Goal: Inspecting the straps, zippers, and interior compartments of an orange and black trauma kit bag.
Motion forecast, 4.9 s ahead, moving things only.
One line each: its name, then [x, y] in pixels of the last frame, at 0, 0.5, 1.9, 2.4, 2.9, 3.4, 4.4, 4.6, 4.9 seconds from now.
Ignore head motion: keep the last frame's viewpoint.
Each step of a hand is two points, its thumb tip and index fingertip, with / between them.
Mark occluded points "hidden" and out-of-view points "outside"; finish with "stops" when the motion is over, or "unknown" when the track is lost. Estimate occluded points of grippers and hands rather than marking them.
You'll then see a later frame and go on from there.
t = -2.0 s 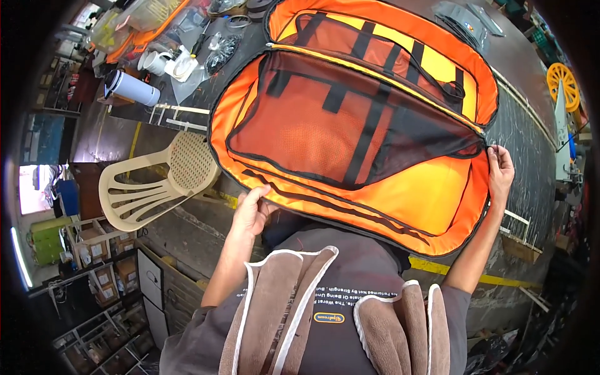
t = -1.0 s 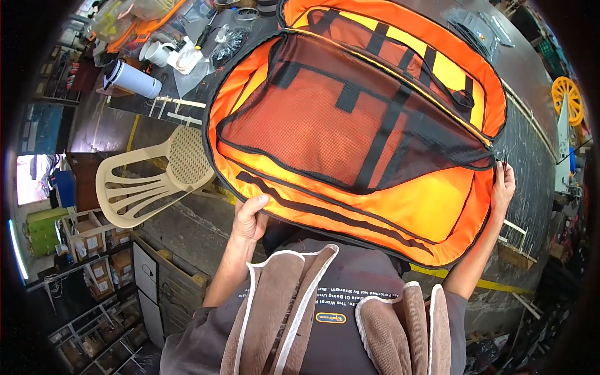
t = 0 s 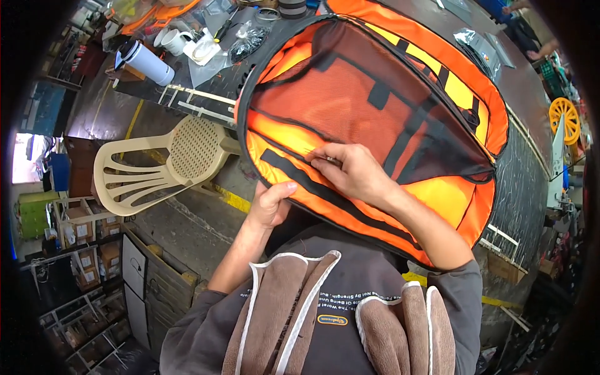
small black thread snips: [330, 159] [328, 150] [315, 143] [318, 152] [317, 169] [315, 168] [446, 151] hidden hidden
left hand: [291, 186]/[292, 151] [289, 184]/[287, 158] [290, 169]/[285, 147] [297, 157]/[296, 159] [293, 156]/[295, 157] [296, 151]/[296, 153] [242, 140]/[242, 124] [226, 129]/[224, 129] [187, 124]/[187, 144]
right hand: [319, 163]/[314, 155] [324, 152]/[325, 147] [308, 151]/[310, 157] [311, 154]/[318, 154] [314, 170]/[322, 169] [310, 168]/[318, 167] [440, 150]/[443, 143] [495, 136]/[489, 132] [500, 165]/[497, 167]

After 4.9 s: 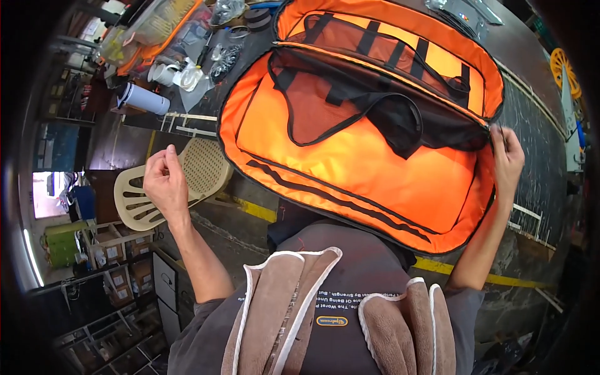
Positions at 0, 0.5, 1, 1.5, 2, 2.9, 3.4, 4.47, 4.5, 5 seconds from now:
orange and black trauma kit bag: [373, 105] [375, 103] [375, 101] [372, 98] [375, 98] [358, 93] stops
small black thread snips: hidden hidden hidden hidden hidden [243, 116] [240, 129] [243, 140] stops
left hand: [170, 148]/[175, 163] [329, 364]/[372, 356] outside/[385, 373] [218, 129]/[218, 132] [221, 127]/[225, 130] [224, 132]/[227, 131] [224, 134]/[215, 129] [223, 139]/[223, 139] stops
right hand: [495, 128]/[493, 131] [509, 198]/[503, 199] [502, 193]/[496, 193] [500, 192]/[494, 191] [507, 162]/[508, 182] [230, 128]/[235, 130] [229, 136]/[228, 124] [232, 141]/[236, 142] [233, 142]/[238, 142] [234, 147]/[240, 143]

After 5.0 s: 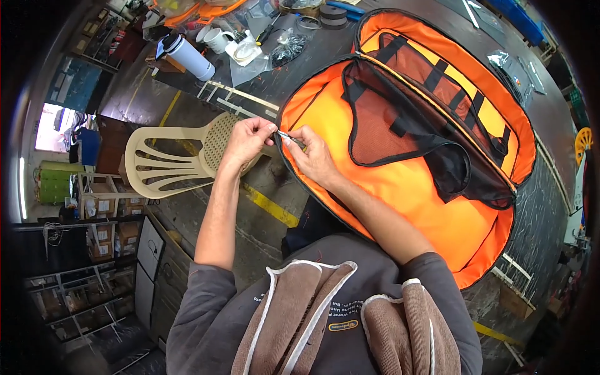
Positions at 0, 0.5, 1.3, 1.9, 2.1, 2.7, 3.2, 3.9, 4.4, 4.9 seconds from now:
small black thread snips: [292, 139] [289, 140] [293, 132] [299, 129] [299, 139] [290, 144] [288, 143] [290, 144] [314, 141] [465, 173]
left hand: [275, 126]/[275, 128] [277, 124]/[275, 126] [272, 134]/[259, 120] [275, 137]/[275, 128] [273, 138]/[273, 131] [273, 137]/[266, 125] [272, 137]/[266, 126] [271, 137]/[266, 126] [262, 137]/[264, 134] [297, 134]/[294, 139]
right hand: [284, 141]/[290, 138] [282, 141]/[286, 139] [281, 135]/[284, 129] [290, 128]/[290, 128] [294, 139]/[299, 136] [287, 145]/[291, 143] [282, 144]/[288, 141] [285, 141]/[287, 144] [298, 145]/[315, 147] [450, 184]/[469, 168]

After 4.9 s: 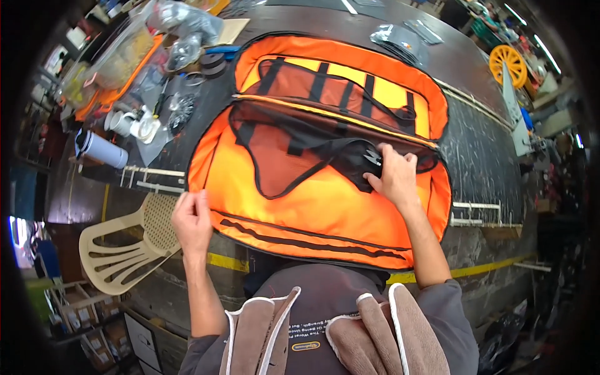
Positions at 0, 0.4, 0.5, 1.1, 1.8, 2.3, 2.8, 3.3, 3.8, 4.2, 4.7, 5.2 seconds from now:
orange and black trauma kit bag: [328, 133] [338, 143] [341, 143] [337, 140] [373, 158] [366, 129] [365, 133] [360, 134] [366, 136] [364, 138] [371, 143] [372, 146]
small black thread snips: [374, 157] [354, 231] [361, 238] hidden hidden [417, 262] [408, 200] [404, 207] [435, 200] [420, 205] [399, 212] [375, 219]
left hand: [205, 195]/[206, 200] [255, 204]/[259, 197] [223, 200]/[225, 195] [267, 233]/[267, 226] [268, 183]/[256, 134] [249, 25]/[244, 8] [310, 175]/[328, 154] [279, 133]/[262, 120] [258, 114]/[264, 110] [222, 119]/[224, 110] [351, 218]/[363, 196] [350, 212]/[354, 199]
right hand: [365, 174]/[375, 152] [346, 239]/[348, 232] [352, 243]/[354, 238] [434, 119]/[446, 125] [453, 213]/[457, 223] [404, 245]/[410, 262] [395, 202]/[409, 205] [393, 218]/[406, 210] [434, 199]/[440, 204] [468, 208]/[470, 212] [446, 204]/[457, 205] [365, 220]/[372, 217]

